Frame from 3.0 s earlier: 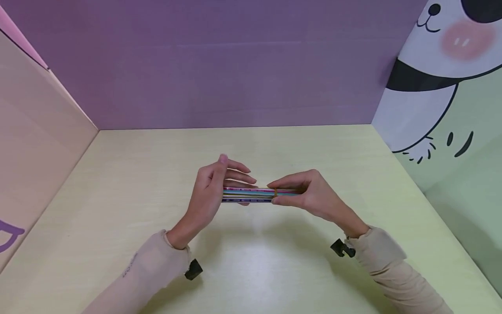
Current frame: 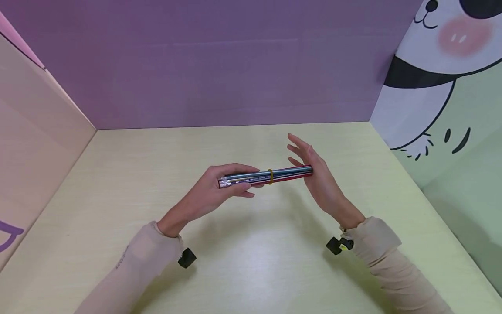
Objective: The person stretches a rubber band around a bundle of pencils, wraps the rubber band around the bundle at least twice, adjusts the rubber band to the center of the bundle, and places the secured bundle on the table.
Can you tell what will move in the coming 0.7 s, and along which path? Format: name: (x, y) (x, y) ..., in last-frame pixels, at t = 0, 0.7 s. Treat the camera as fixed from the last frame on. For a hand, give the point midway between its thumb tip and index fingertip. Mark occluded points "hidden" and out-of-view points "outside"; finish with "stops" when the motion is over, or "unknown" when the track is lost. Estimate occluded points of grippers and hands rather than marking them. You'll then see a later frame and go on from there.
right hand: (290, 140) (276, 159)

